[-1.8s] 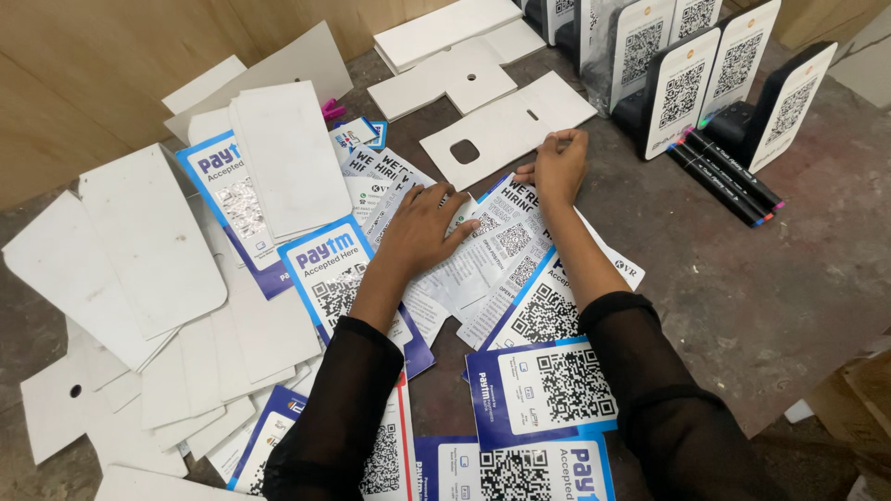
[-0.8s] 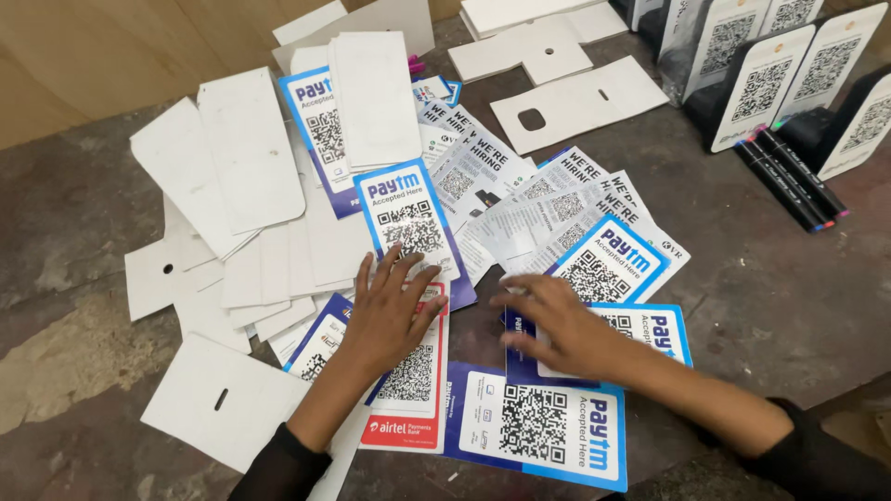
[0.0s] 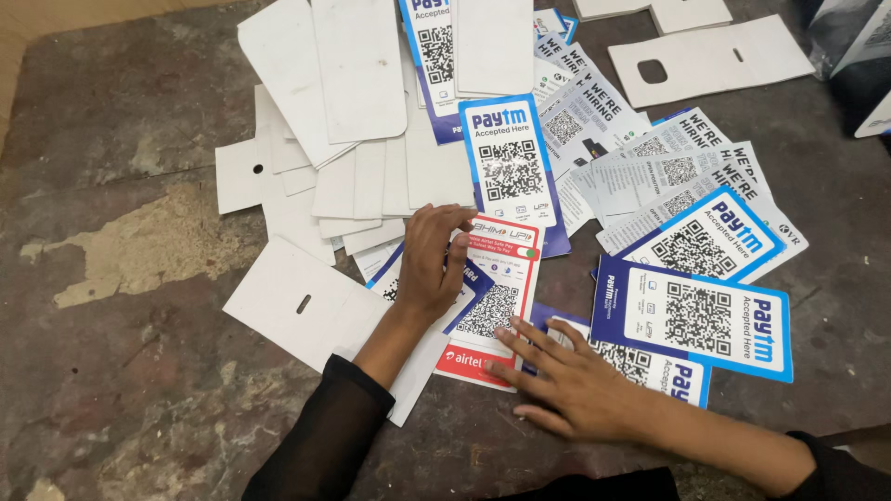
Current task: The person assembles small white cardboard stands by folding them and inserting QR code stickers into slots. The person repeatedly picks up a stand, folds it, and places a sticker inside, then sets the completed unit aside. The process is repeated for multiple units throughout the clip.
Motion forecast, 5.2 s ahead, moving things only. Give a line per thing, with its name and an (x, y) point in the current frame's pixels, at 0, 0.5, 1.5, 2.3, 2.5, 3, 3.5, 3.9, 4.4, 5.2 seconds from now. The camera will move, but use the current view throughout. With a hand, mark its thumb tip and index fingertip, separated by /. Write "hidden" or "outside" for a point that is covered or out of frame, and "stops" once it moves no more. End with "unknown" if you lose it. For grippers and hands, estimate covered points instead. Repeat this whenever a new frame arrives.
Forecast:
white slotted cardboard piece: (331, 323) (331, 323) (340, 330) (376, 338) (404, 315) (592, 165) (560, 173) (564, 159) (533, 197) (524, 192)
Paytm BHIM UPI QR sticker: (411, 289) (441, 300) (407, 314) stops
blue Paytm QR sticker: (624, 362) (617, 350) (597, 317) stops
blue Paytm QR sticker: (692, 319) (695, 293) (691, 300) stops
left hand: (464, 234)/(471, 213) (457, 229)/(460, 210) (290, 245)/(266, 233) (272, 248)/(272, 247) (283, 248)/(280, 247) (387, 224)/(377, 210) (447, 219)/(421, 173) (442, 216)/(430, 179) (439, 213)/(397, 177) (441, 191)/(396, 150)
right hand: (518, 411)/(490, 362) (518, 307)/(505, 269) (432, 404)/(379, 407) (470, 388)/(435, 385) (504, 359)/(483, 347) (603, 233)/(607, 216) (586, 239)/(589, 209) (596, 229)/(599, 194) (580, 270)/(594, 205) (549, 281)/(544, 240)

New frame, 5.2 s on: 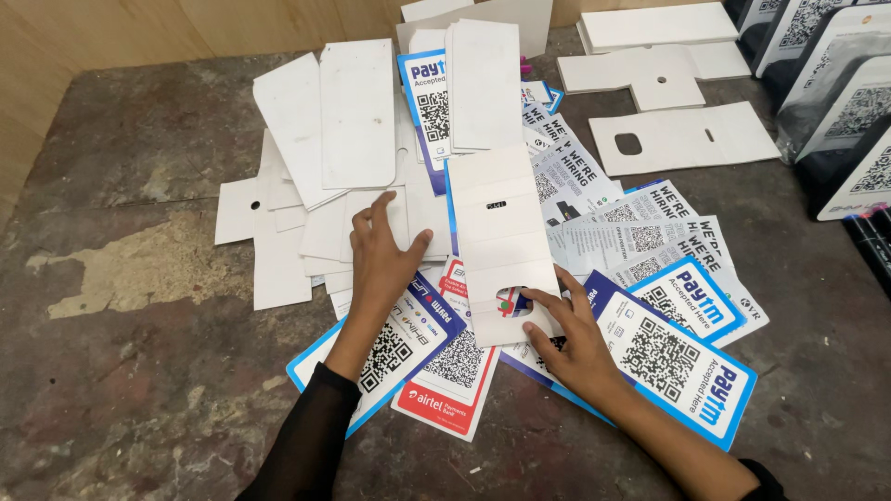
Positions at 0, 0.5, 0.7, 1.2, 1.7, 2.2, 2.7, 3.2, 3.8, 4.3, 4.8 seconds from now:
white slotted cardboard piece: (504, 245) (512, 240) (506, 238) (507, 237) (507, 240) (516, 319) (514, 249) (498, 256) (497, 256) (512, 253) (550, 263)
white slotted cardboard piece: (487, 14) (487, 14) (487, 14) (497, 5) outside (500, 217) (514, 247) (496, 255) (496, 255) (512, 250) (554, 261)
left hand: (430, 237)/(391, 197) (451, 150)/(446, 107) (450, 86)/(441, 41) (453, 34)/(442, 38) (425, 27)/(443, 6) (464, 268)/(451, 213) (489, 307)/(465, 254) (481, 295)/(439, 247) (481, 294)/(474, 259) (486, 292)/(487, 259) (499, 337)/(515, 292)
right hand: (526, 330)/(523, 290) (537, 318)/(548, 277) (535, 316)/(540, 279) (533, 313)/(531, 288) (538, 308)/(531, 289) (549, 298)/(554, 258) (550, 295)/(557, 259) (546, 304)/(556, 260) (519, 356)/(516, 314) (508, 362)/(508, 316) (616, 281)/(585, 265)

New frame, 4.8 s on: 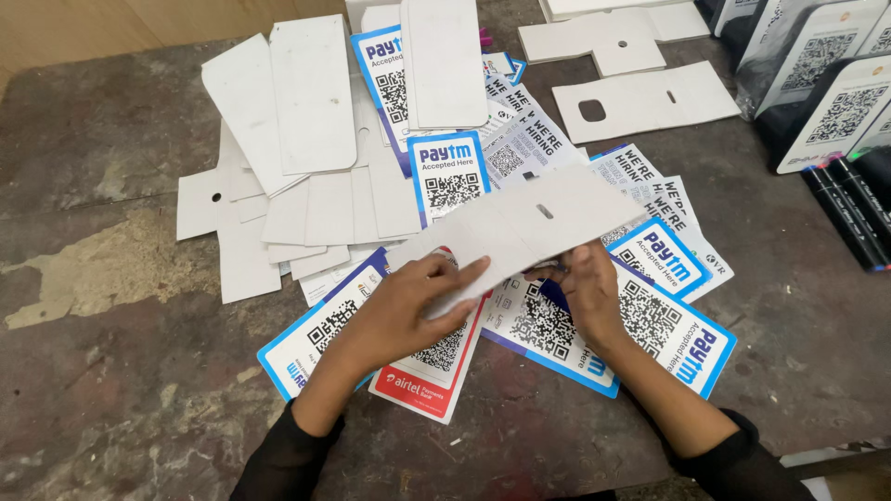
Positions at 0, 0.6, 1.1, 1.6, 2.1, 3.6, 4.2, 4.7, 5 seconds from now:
white slotted cardboard piece: (512, 232) (562, 180) (656, 96) (651, 90) (648, 86) (648, 101) stops
white slotted cardboard piece: (512, 228) (563, 177) (656, 93) (651, 88) (648, 85) (648, 99) stops
left hand: (467, 310)/(481, 264) (505, 259)/(511, 215) (606, 151)/(611, 121) (610, 134)/(616, 108) (599, 138)/(609, 111) (542, 195)/(549, 174) (409, 224)/(395, 194) (382, 224)/(369, 196) (370, 223)/(359, 198)
right hand: (579, 246)/(550, 233) (630, 192)/(621, 188) (718, 123)/(708, 107) (693, 124)/(739, 107) (695, 120)/(724, 98) (689, 129)/(708, 106) (611, 140)/(609, 140) (405, 251)/(406, 201) (404, 252)/(412, 201)

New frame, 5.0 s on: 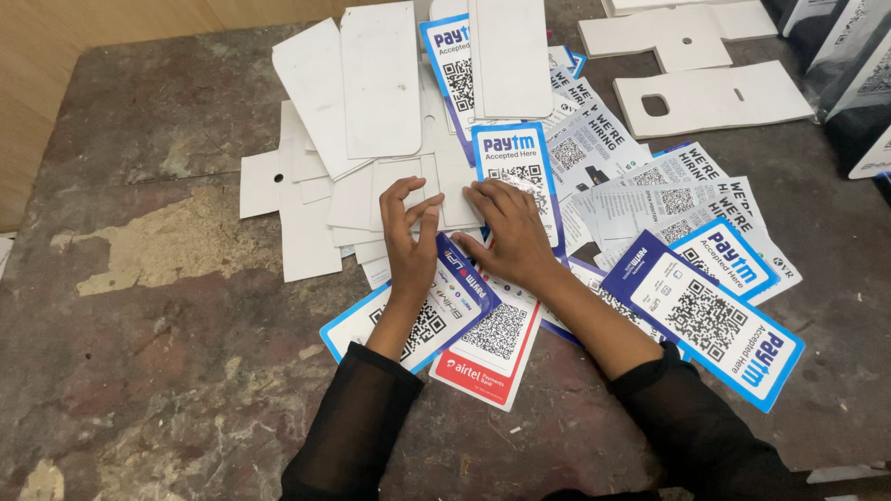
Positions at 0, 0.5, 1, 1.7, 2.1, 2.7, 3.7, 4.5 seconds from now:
T-shaped white cardboard piece: (425, 178) (419, 182) (437, 194) (519, 137) (536, 201) (539, 210) (537, 244) (542, 251)
blue Paytm QR sticker: (518, 181) (518, 181) (526, 182) (588, 240) stops
left hand: (427, 210)/(417, 184) (461, 218)/(444, 189) (393, 207)/(395, 192) (434, 220)/(398, 192) (488, 240)/(466, 194) (473, 232)/(484, 201) (498, 255)/(500, 249) (495, 257)/(503, 240)
right hand: (455, 241)/(467, 191) (464, 239)/(469, 191) (480, 220)/(467, 198) (671, 145)/(652, 133) (675, 209)/(650, 200) (655, 220)/(660, 192) (611, 256)/(604, 244) (598, 268)/(590, 237)

